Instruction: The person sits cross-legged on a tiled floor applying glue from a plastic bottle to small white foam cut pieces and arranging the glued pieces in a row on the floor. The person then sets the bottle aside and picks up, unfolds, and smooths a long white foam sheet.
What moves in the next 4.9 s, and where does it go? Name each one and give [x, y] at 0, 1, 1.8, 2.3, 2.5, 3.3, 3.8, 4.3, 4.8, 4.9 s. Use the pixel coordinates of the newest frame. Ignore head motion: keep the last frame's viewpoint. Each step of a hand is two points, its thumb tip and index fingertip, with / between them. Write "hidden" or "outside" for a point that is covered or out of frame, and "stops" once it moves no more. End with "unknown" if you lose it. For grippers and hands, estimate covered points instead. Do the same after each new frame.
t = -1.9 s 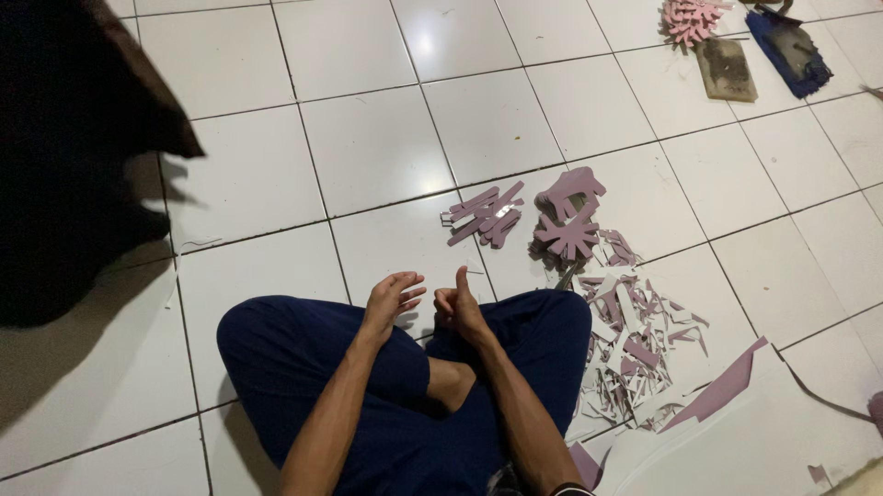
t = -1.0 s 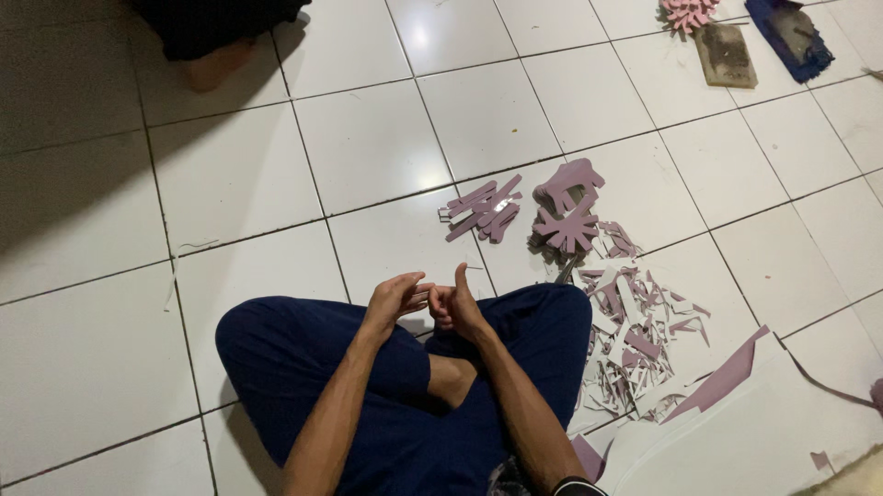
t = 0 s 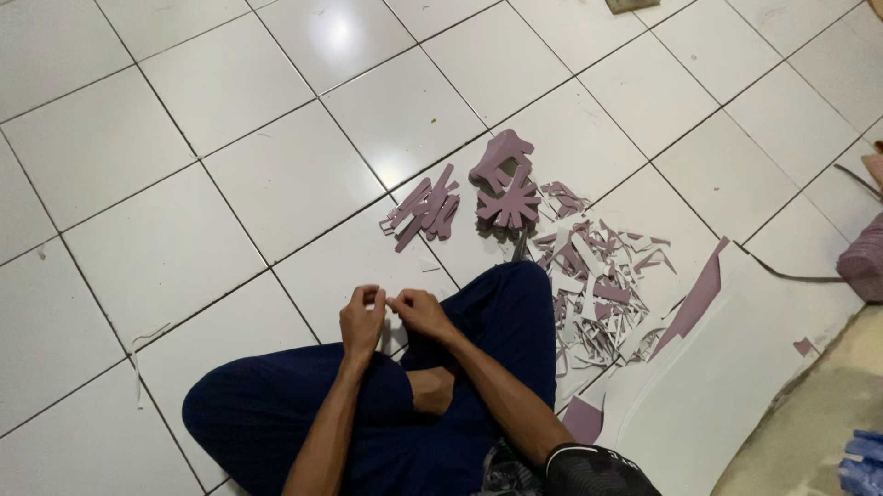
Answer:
plastic bottle of yellow glue: hidden hidden outside outside outside [525, 1] [504, 84] [473, 124] [412, 247] [422, 281]
green bottle cap: hidden hidden hidden outside outside outside [509, 38] [483, 72] [365, 229] [368, 276]
left hand: [382, 291]/[374, 287] [409, 142]/[401, 126] outside [487, 14]/outside [486, 17]/[475, 1] [486, 9]/outside [481, 45]/[474, 25] [449, 101]/[440, 104] [375, 228]/[367, 212] [375, 281]/[372, 262]
right hand: [388, 299]/[397, 310] [441, 135]/[459, 103] [442, 139]/[458, 127] [500, 14]/[508, 8] outside outside [491, 35]/[493, 44] [458, 89]/[470, 94] [425, 263]/[406, 273] [438, 288]/[407, 288]

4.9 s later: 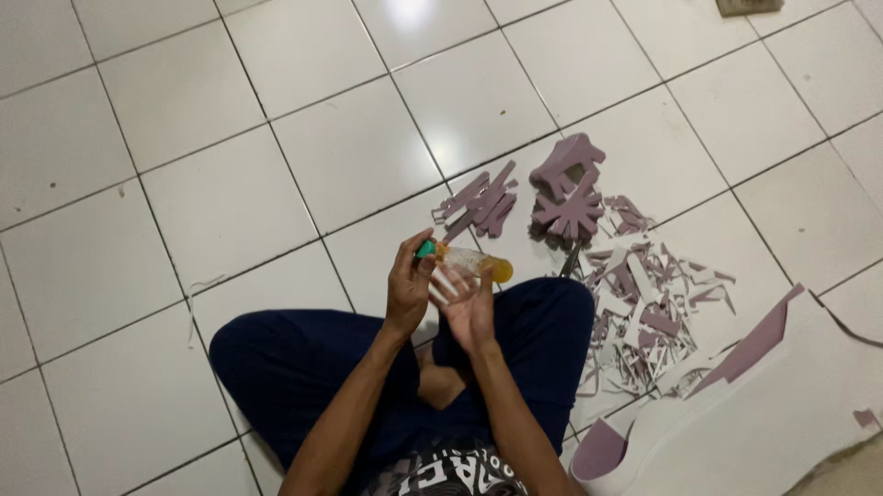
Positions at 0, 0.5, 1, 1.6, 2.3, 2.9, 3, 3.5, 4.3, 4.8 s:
plastic bottle of yellow glue: [472, 262] [468, 274] [505, 257] [525, 254] [524, 241] [528, 236] [525, 236] [536, 231] [491, 202] [501, 210]
green bottle cap: [425, 249] [408, 289] [419, 290] hidden hidden [421, 290] stops
left hand: [431, 256]/[429, 236] [403, 265]/[426, 274] [433, 298]/[418, 274] [508, 208]/[492, 176] [463, 247]/[467, 239] [420, 283]/[414, 270] [421, 280]/[416, 266] [440, 235]/[441, 224] [396, 283]/[400, 280] [404, 277]/[409, 276]
right hand: [488, 272]/[455, 266] [466, 286]/[473, 267] [498, 263]/[512, 246] [529, 247]/[534, 243] [511, 242]/[531, 232] [504, 260]/[517, 229] [507, 252]/[521, 224] [519, 246]/[538, 217] [468, 219]/[488, 191] [464, 230]/[478, 202]

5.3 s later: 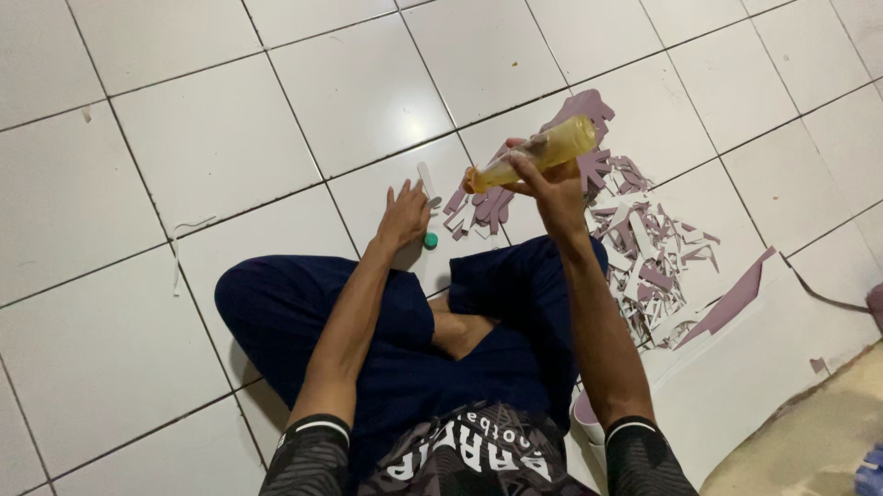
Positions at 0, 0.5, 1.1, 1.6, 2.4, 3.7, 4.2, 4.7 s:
plastic bottle of yellow glue: [534, 154] [553, 149] [564, 158] [559, 198] [558, 180] [536, 187] [529, 182] [531, 192]
small white and mauve foam strip: [432, 204] [431, 217] [450, 226] [460, 230] [433, 134] stops
small white and mauve foam strip: hidden hidden hidden hidden hidden [450, 216] [450, 206] [409, 138]
left hand: [430, 205]/[427, 195] [432, 218]/[431, 209] [451, 219]/[446, 203] [462, 227]/[458, 209] [429, 128]/[415, 123] [448, 203]/[447, 195] [447, 207]/[446, 195] [405, 135]/[390, 135]
right hand: [512, 167]/[525, 140] [552, 141]/[551, 134] [573, 150]/[565, 141] [533, 200]/[556, 172] [557, 171]/[558, 166] [519, 186]/[538, 167] [508, 180]/[526, 160] [535, 183]/[532, 182]

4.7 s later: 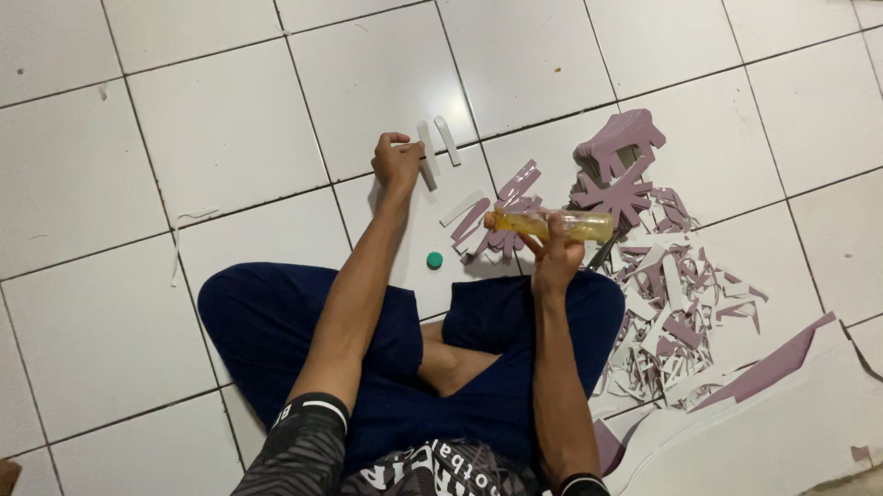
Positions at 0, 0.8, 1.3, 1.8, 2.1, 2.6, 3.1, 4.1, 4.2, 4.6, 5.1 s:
plastic bottle of yellow glue: [552, 225] [571, 230] [542, 228] [544, 217] [536, 227] [569, 236] [559, 236] [539, 222] [540, 230] [554, 234] [577, 245]
small white and mauve foam strip: [461, 208] [458, 212] [457, 246] [430, 190] [406, 154] stops
small white and mauve foam strip: [470, 219] [470, 219] [470, 219] [470, 219] [470, 219] [477, 214] [448, 231] [404, 176] [394, 165] [395, 154] [395, 154]
left hand: [423, 142]/[407, 139] [462, 214]/[462, 202] [458, 228]/[465, 214] [423, 182]/[421, 172] [406, 145]/[396, 148] [476, 217]/[472, 205] [460, 229]/[452, 220] [408, 175]/[395, 160] [393, 156]/[376, 147] [386, 142]/[371, 132] [489, 228]/[478, 215]
right hand: [557, 216]/[555, 211] [558, 220]/[570, 208] [515, 223]/[537, 201] [528, 210]/[541, 200] [531, 220]/[539, 215] [568, 227]/[570, 223] [553, 228]/[559, 217] [523, 219]/[537, 210] [529, 224]/[539, 217] [553, 226]/[550, 223] [576, 238]/[575, 229]

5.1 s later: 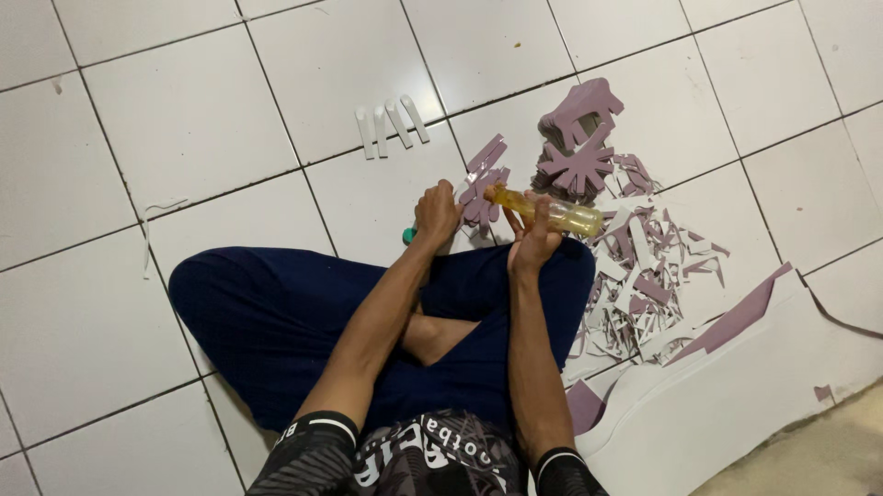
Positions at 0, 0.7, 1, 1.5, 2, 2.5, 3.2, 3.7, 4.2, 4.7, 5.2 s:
plastic bottle of yellow glue: [546, 211] [505, 225] [496, 247] [503, 251] [530, 219] [547, 225] [575, 227] [531, 230] [539, 221] [509, 213] [517, 220]
small white and mauve foam strip: [459, 196] [403, 246] [401, 250] [403, 261] [355, 146] [352, 138] stops
small white and mauve foam strip: hidden hidden hidden hidden hidden hidden [454, 212] [431, 234] [424, 244] [329, 149] [339, 140]
left hand: [462, 203]/[451, 192] [405, 238]/[404, 219] [402, 251]/[404, 223] [406, 264]/[408, 234] [350, 139]/[328, 137] [340, 132]/[329, 124] [449, 213]/[445, 212] [435, 234]/[436, 211] [431, 244]/[435, 219] [331, 147]/[312, 148] [333, 138]/[319, 134]
right hand: [544, 203]/[543, 196] [472, 227]/[491, 198] [455, 249]/[479, 214] [461, 251]/[493, 216] [522, 212]/[523, 201] [543, 217]/[539, 209] [571, 220]/[571, 206] [500, 225]/[520, 201] [499, 220]/[525, 195] [484, 213]/[502, 195] [498, 214]/[511, 200]

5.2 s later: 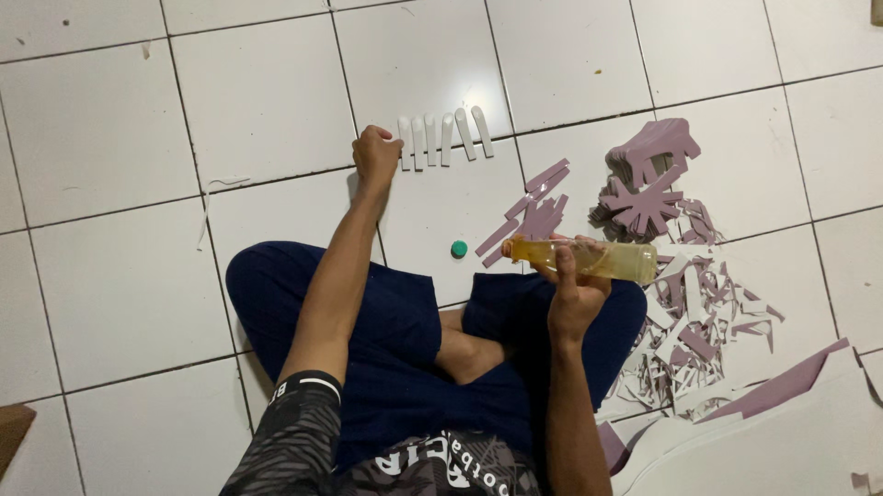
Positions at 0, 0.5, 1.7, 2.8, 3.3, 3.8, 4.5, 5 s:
plastic bottle of yellow glue: [582, 258] [649, 277] [606, 294] [558, 222] [564, 243] [589, 248] [673, 300] [667, 293]
small white and mauve foam strip: hidden [508, 228] [505, 279] [436, 233] [384, 148] [391, 145] [396, 151] [396, 151]
small white and mauve foam strip: hidden hidden hidden hidden hidden hidden [526, 211] [524, 247]
left hand: [398, 139]/[385, 133] [505, 233]/[499, 220] [506, 271]/[510, 248] [441, 219]/[441, 195] [381, 134]/[359, 128] [384, 135]/[364, 127] [528, 233]/[532, 227] [528, 244]/[521, 232]
right hand: [564, 249]/[579, 235] [639, 266]/[654, 252] [567, 286]/[598, 261] [523, 220]/[542, 205] [538, 240]/[556, 219] [567, 241]/[585, 225] [663, 292]/[676, 279] [655, 285]/[669, 267]

